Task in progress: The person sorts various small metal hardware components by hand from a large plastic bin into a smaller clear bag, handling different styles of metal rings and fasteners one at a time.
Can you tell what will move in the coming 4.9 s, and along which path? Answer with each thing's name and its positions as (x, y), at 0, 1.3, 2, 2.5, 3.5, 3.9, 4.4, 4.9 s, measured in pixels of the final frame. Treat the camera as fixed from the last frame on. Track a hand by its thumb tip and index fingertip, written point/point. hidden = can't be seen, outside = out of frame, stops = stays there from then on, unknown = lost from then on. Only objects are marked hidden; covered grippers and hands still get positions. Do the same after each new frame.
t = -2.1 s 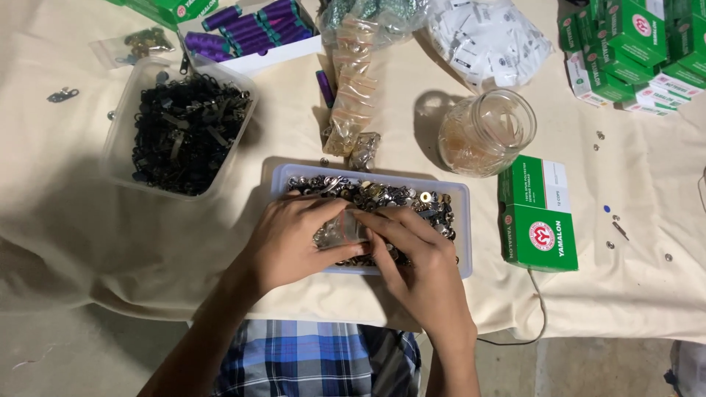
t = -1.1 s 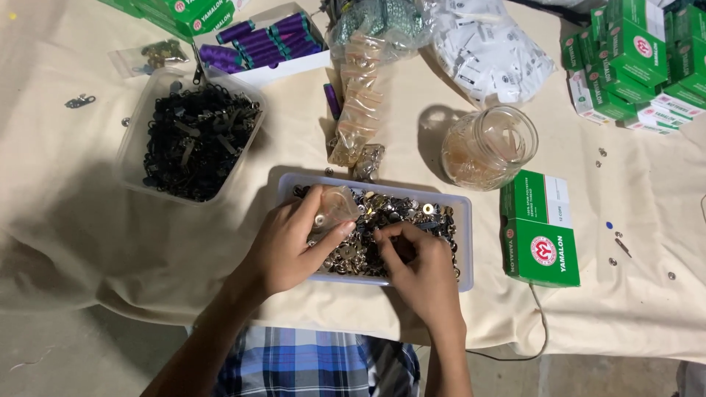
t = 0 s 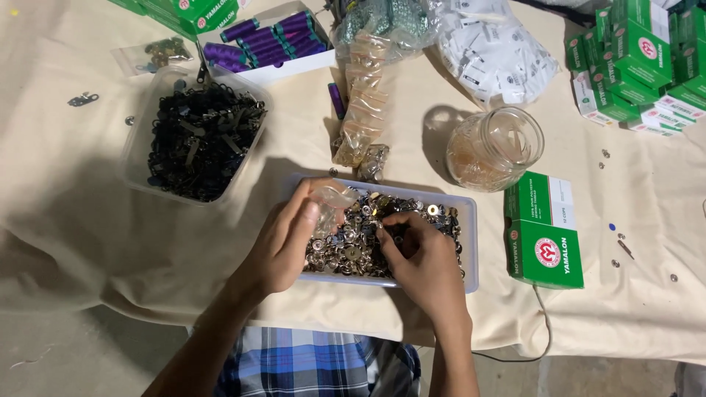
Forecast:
left hand: (306, 208)/(333, 198) (342, 221)/(335, 195) (326, 213)/(324, 189) (330, 212)/(336, 177) (358, 232)/(352, 180) (347, 223)/(360, 184) (320, 205)/(339, 170) (319, 205)/(337, 171)
right hand: (382, 238)/(383, 226) (407, 247)/(402, 229) (392, 244)/(390, 236) (340, 239)/(340, 223) (398, 234)/(396, 211) (404, 234)/(401, 218) (341, 253)/(342, 225) (380, 245)/(374, 231)

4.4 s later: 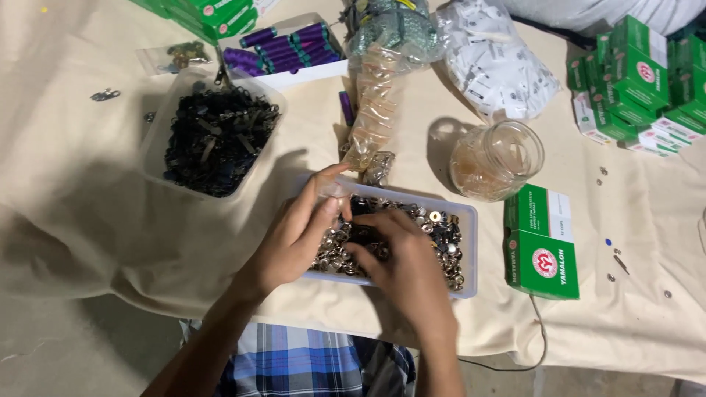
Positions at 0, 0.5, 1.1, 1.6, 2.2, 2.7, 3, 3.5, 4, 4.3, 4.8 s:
small clear zip bag of metal fasteners: (333, 195) (336, 192) (335, 202) (349, 210) (352, 205) (341, 207) (335, 202) (357, 190) (357, 181) (351, 178) (332, 176)
left hand: (330, 199)/(349, 166) (330, 199)/(348, 167) (352, 213)/(351, 166) (362, 225)/(361, 202) (362, 218)/(359, 202) (355, 213)/(350, 189) (347, 221)/(346, 186) (375, 204)/(365, 181) (364, 186)/(375, 181) (342, 170)/(370, 165) (313, 161)/(348, 151)
right hand: (347, 247)/(350, 220) (384, 243)/(379, 229) (346, 247)/(350, 211) (402, 247)/(403, 227) (379, 226)/(382, 208) (380, 265)/(378, 236) (382, 229)/(375, 214) (364, 239)/(360, 231) (361, 258)/(365, 227) (335, 242)/(332, 222) (332, 252)/(328, 236)

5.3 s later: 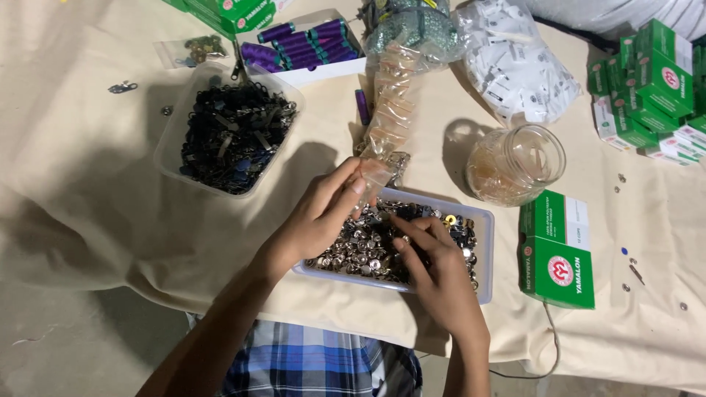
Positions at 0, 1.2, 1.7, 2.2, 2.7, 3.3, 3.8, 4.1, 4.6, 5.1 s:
small clear zip bag of metal fasteners: (368, 181) (371, 183) (369, 177) (376, 180) (374, 179) (376, 214) (385, 222) stops
small silver metal ring: hidden hidden hidden hidden hidden (396, 226) (418, 222) (417, 223) (433, 232) hidden
left hand: (362, 180)/(385, 172) (363, 181)/(383, 178) (361, 183)/(378, 171) (375, 182)/(390, 171) (370, 185)/(388, 169) (393, 235)/(402, 203) (395, 234)/(408, 208) (393, 246)/(409, 211) (398, 251)/(408, 206) (398, 256)/(411, 197)
right hand: (398, 243)/(392, 212) (402, 236)/(388, 227) (356, 245)/(353, 229) (391, 230)/(390, 218) (357, 244)/(352, 233) (404, 226)/(397, 227) (426, 224)/(422, 220) (424, 226)/(421, 221) (434, 240)/(419, 223) (412, 231)/(413, 228)

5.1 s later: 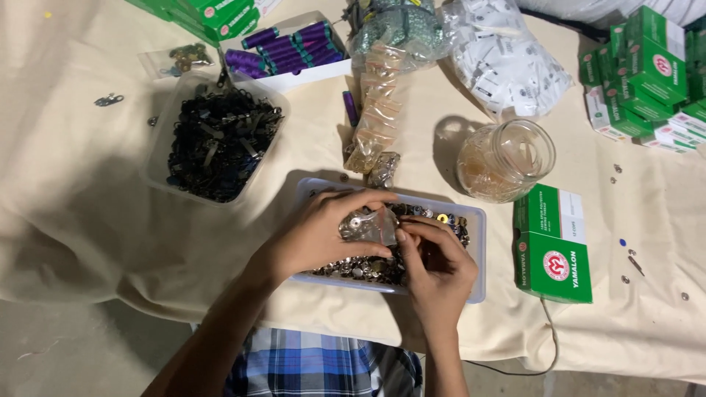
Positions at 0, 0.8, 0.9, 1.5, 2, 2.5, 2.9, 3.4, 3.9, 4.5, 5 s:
small clear zip bag of metal fasteners: (368, 226) (352, 189) (339, 186) (343, 173) (344, 189) (352, 190) (350, 191) (352, 190) (355, 189) (348, 186) (347, 182)
left hand: (386, 258)/(398, 198) (373, 211)/(361, 187) (367, 200)/(351, 178) (349, 182)/(359, 157) (361, 198)/(371, 181) (360, 193)/(370, 184) (359, 194)/(368, 181) (359, 195)/(370, 189) (357, 195)/(366, 183) (353, 189)/(366, 167) (345, 183)/(362, 167)
right hand: (400, 233)/(401, 229) (382, 232)/(377, 224) (343, 252)/(338, 239) (364, 236)/(353, 231) (401, 238)/(393, 237) (382, 246)/(379, 230) (379, 242)/(377, 234) (421, 251)/(423, 243) (374, 255)/(368, 234) (338, 242)/(338, 220) (401, 238)/(397, 230)

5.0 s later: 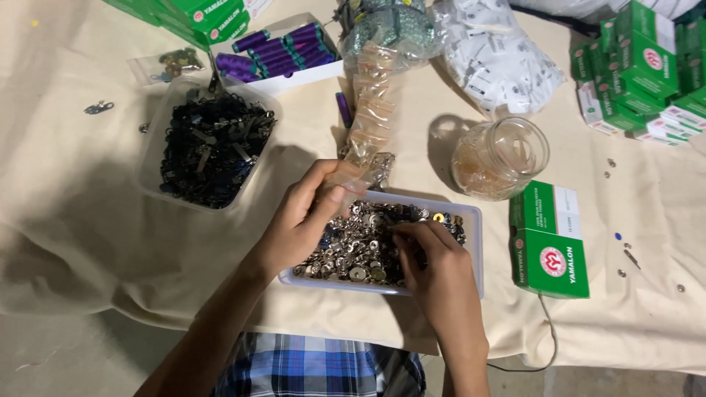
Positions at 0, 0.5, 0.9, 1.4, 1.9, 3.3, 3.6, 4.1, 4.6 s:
small clear zip bag of metal fasteners: (343, 185) (324, 188) (329, 187) (329, 186) (339, 188) (352, 211) (361, 221) (360, 224) (374, 219)
small silver metal ring: hidden hidden hidden hidden hidden (392, 214) (408, 228) hidden hidden
left hand: (341, 187)/(358, 170) (302, 171)/(341, 165) (306, 170)/(340, 165) (308, 172)/(344, 168) (324, 176)/(355, 170) (379, 235)/(378, 187) (381, 249)/(389, 202) (379, 246)/(385, 209) (384, 247)/(387, 216)
right hand: (400, 240)/(395, 232) (343, 220)/(337, 215) (344, 216)/(343, 213) (345, 220)/(342, 214) (356, 225)/(352, 212) (398, 221)/(399, 212) (394, 223)/(394, 212) (389, 236)/(395, 228) (411, 231)/(413, 224)

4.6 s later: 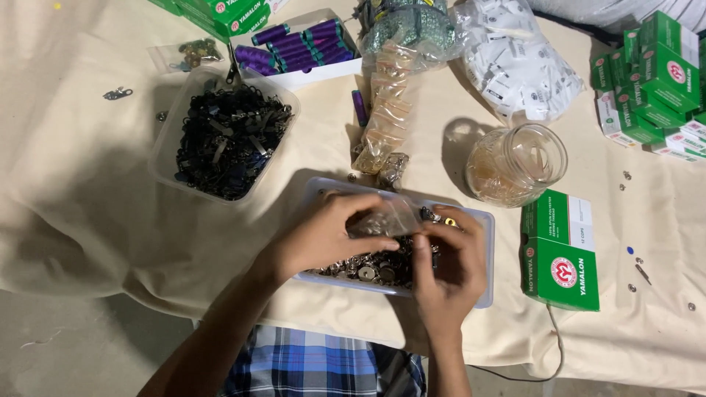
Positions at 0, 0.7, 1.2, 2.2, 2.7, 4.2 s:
small clear zip bag of metal fasteners: (385, 219) (345, 181) (336, 170) (377, 218) (372, 226) (373, 232)
left hand: (395, 248)/(398, 217) (364, 194)/(374, 171) (361, 196)/(351, 142) (387, 236)/(400, 202) (390, 245)/(401, 216) (378, 244)/(399, 217)
right hand: (424, 234)/(425, 226) (406, 233)/(404, 231) (387, 248)/(390, 239) (432, 218)/(434, 214) (400, 235)/(399, 222) (391, 237)/(392, 233)

